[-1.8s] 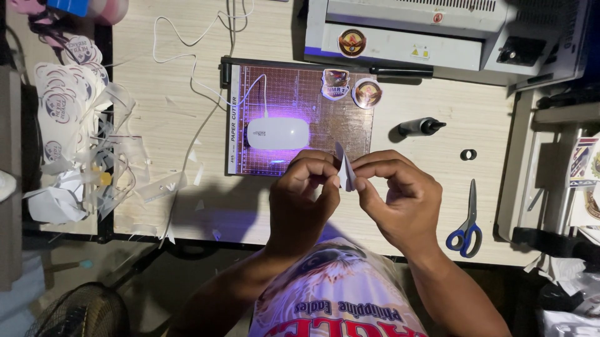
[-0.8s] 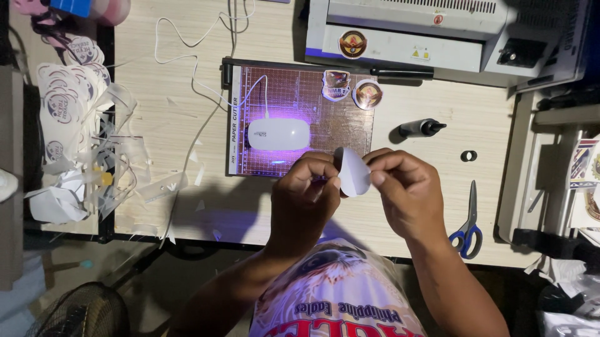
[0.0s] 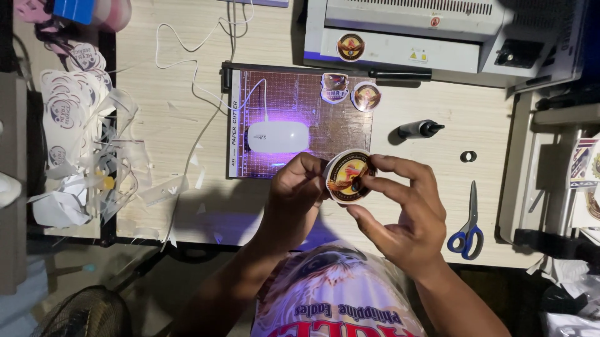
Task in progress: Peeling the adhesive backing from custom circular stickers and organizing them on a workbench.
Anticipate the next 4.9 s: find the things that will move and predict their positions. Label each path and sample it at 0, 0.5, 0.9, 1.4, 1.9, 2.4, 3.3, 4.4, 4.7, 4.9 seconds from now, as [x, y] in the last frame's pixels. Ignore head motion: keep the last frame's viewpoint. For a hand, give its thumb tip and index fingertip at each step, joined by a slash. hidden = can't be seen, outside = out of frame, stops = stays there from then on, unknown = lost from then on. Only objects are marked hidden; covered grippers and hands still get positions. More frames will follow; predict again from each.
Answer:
round black and gold eagle sticker: [350, 176] [353, 180] [352, 179] [354, 177] [361, 175] [355, 178] [362, 180] [362, 179] [362, 178] [352, 178]
left hand: [321, 180]/[324, 176] [326, 180]/[327, 176] [328, 182]/[332, 177] [331, 183]/[332, 182] [336, 191]/[336, 185] [332, 184]/[332, 181] [338, 194]/[335, 179] [333, 190]/[336, 179] [338, 191]/[341, 176] [337, 179]/[337, 172]
right hand: [345, 208]/[367, 177] [343, 212]/[372, 184] [344, 215]/[369, 174] [386, 191]/[367, 173] [398, 178]/[361, 158] [377, 202]/[367, 173] [342, 212]/[364, 188] [342, 211]/[366, 183] [342, 206]/[367, 180] [343, 208]/[381, 171]

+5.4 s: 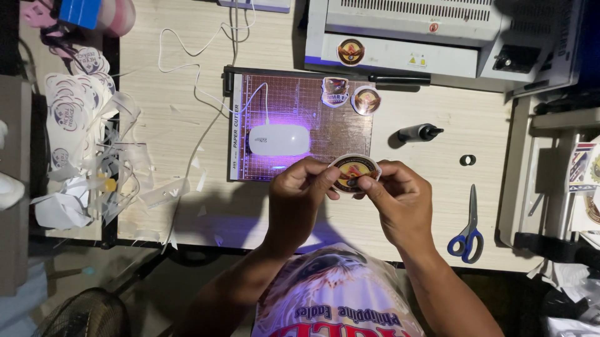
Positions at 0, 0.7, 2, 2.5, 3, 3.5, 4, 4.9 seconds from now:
round black and gold eagle sticker: [353, 174] [350, 165] [347, 169] [346, 168] [345, 168] [347, 178] [349, 190] [342, 175]
left hand: [336, 172]/[338, 175] [338, 172]/[335, 177] [329, 163]/[330, 174] [328, 163]/[337, 168] [327, 162]/[336, 167] [334, 174]/[340, 178] [336, 185]/[339, 189] [326, 174]/[332, 175]
right hand: [364, 180]/[365, 172] [369, 164]/[362, 166] [370, 160]/[357, 168] [371, 159]/[357, 168] [372, 157]/[358, 167] [368, 173]/[358, 180] [366, 189]/[359, 192] [361, 177]/[354, 175]

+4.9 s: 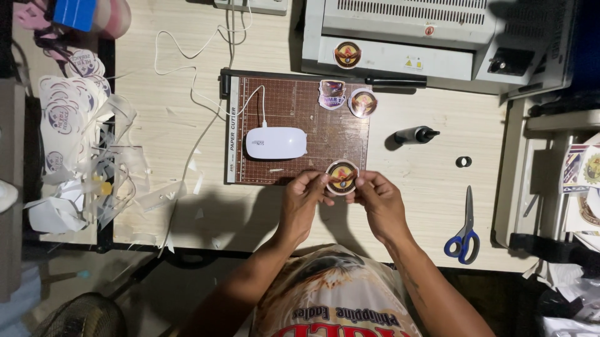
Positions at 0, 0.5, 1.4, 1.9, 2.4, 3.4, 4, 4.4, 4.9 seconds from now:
round black and gold eagle sticker: [341, 178] [381, 73] [380, 62] stops
small white UV lamp: [276, 143] [276, 143] [268, 144] [272, 144] [269, 118] [268, 98] stops
left hand: [325, 177]/[331, 178] [336, 196]/[340, 194] [260, 169]/[260, 166] [246, 148]/[244, 140] [243, 126]/[241, 117] [239, 109]/[237, 97] [245, 159]/[237, 145] [276, 177]/[270, 162] [293, 179]/[280, 159]
right hand: [360, 179]/[353, 177] [393, 72]/[394, 71] [287, 169]/[285, 121] [289, 164]/[282, 126] [290, 139]/[281, 98] [288, 121]/[281, 78] [316, 154]/[320, 131] [317, 156]/[316, 139] [310, 155]/[310, 136]

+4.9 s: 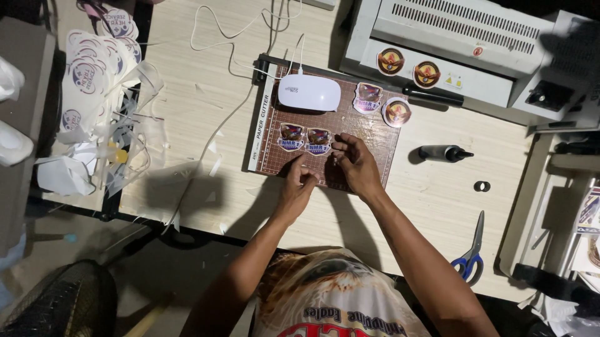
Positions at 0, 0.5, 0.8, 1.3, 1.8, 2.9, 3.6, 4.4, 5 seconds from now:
shield-shaped NMR 1 sticker: [319, 141] [319, 141] [319, 141] [319, 141] [317, 141] [317, 141] [327, 148] [341, 173] [340, 173]
left hand: [317, 177]/[305, 155] [319, 174]/[307, 153] [318, 173]/[309, 153] [318, 172]/[308, 153] [310, 175]/[306, 157] [308, 176]/[305, 159] [297, 163]/[310, 158] [307, 176]/[337, 165] [314, 182]/[337, 171]
right hand: [339, 156]/[340, 137] [338, 156]/[338, 137] [338, 154]/[338, 136] [336, 152]/[338, 135] [332, 151]/[337, 131] [330, 151]/[336, 130] [343, 158]/[350, 136] [360, 182]/[360, 151] [365, 181]/[361, 155]

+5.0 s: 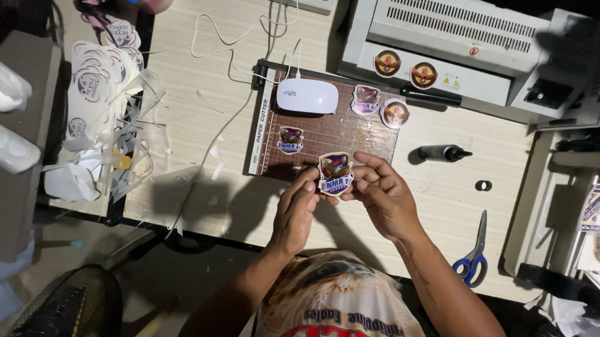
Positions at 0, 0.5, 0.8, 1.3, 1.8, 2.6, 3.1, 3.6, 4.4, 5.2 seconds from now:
shield-shaped NMR 1 sticker: [336, 174] [336, 177] [338, 178] [344, 183] [347, 183] [343, 179] [345, 182] [344, 183] [341, 182] [338, 181]
left hand: [310, 183]/[333, 172] [312, 180]/[336, 171] [315, 181]/[338, 174] [319, 185]/[338, 177] [321, 187]/[342, 178] [316, 184]/[332, 171] [319, 184]/[329, 168] [312, 179]/[321, 172] [312, 176]/[320, 173] [309, 175]/[316, 170]
right hand: [361, 181]/[357, 156] [363, 188]/[356, 170] [365, 187]/[355, 168] [362, 172]/[352, 162] [359, 168]/[352, 168] [379, 174]/[356, 164] [376, 177]/[357, 168] [376, 181]/[357, 173] [373, 178]/[352, 173] [372, 181]/[351, 173]

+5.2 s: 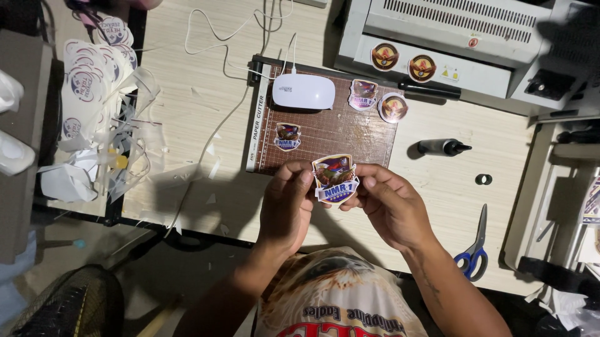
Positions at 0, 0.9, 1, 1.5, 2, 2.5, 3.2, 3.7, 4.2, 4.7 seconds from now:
shield-shaped NMR 1 sticker: [335, 179] [331, 169] [331, 166] [320, 138] stops
shield-shaped NMR 1 sticker: [288, 136] [288, 136] [288, 136] [288, 136] [288, 136] [288, 136] [288, 136] [286, 138] [302, 156] [315, 169]
left hand: [305, 173]/[312, 167] [308, 171]/[317, 164] [305, 172]/[314, 165] [286, 168]/[277, 151] [285, 154]/[277, 115] [286, 156]/[282, 112] [287, 155]/[283, 108] [285, 155]/[281, 108] [304, 175]/[293, 125] [322, 187]/[298, 137]
right hand: [369, 178]/[349, 170] [358, 173]/[345, 166] [355, 168]/[343, 162] [337, 140]/[330, 138] [329, 146]/[330, 137] [331, 159]/[335, 142] [332, 166]/[337, 151] [331, 167]/[337, 152] [327, 155]/[315, 149] [342, 166]/[326, 160]

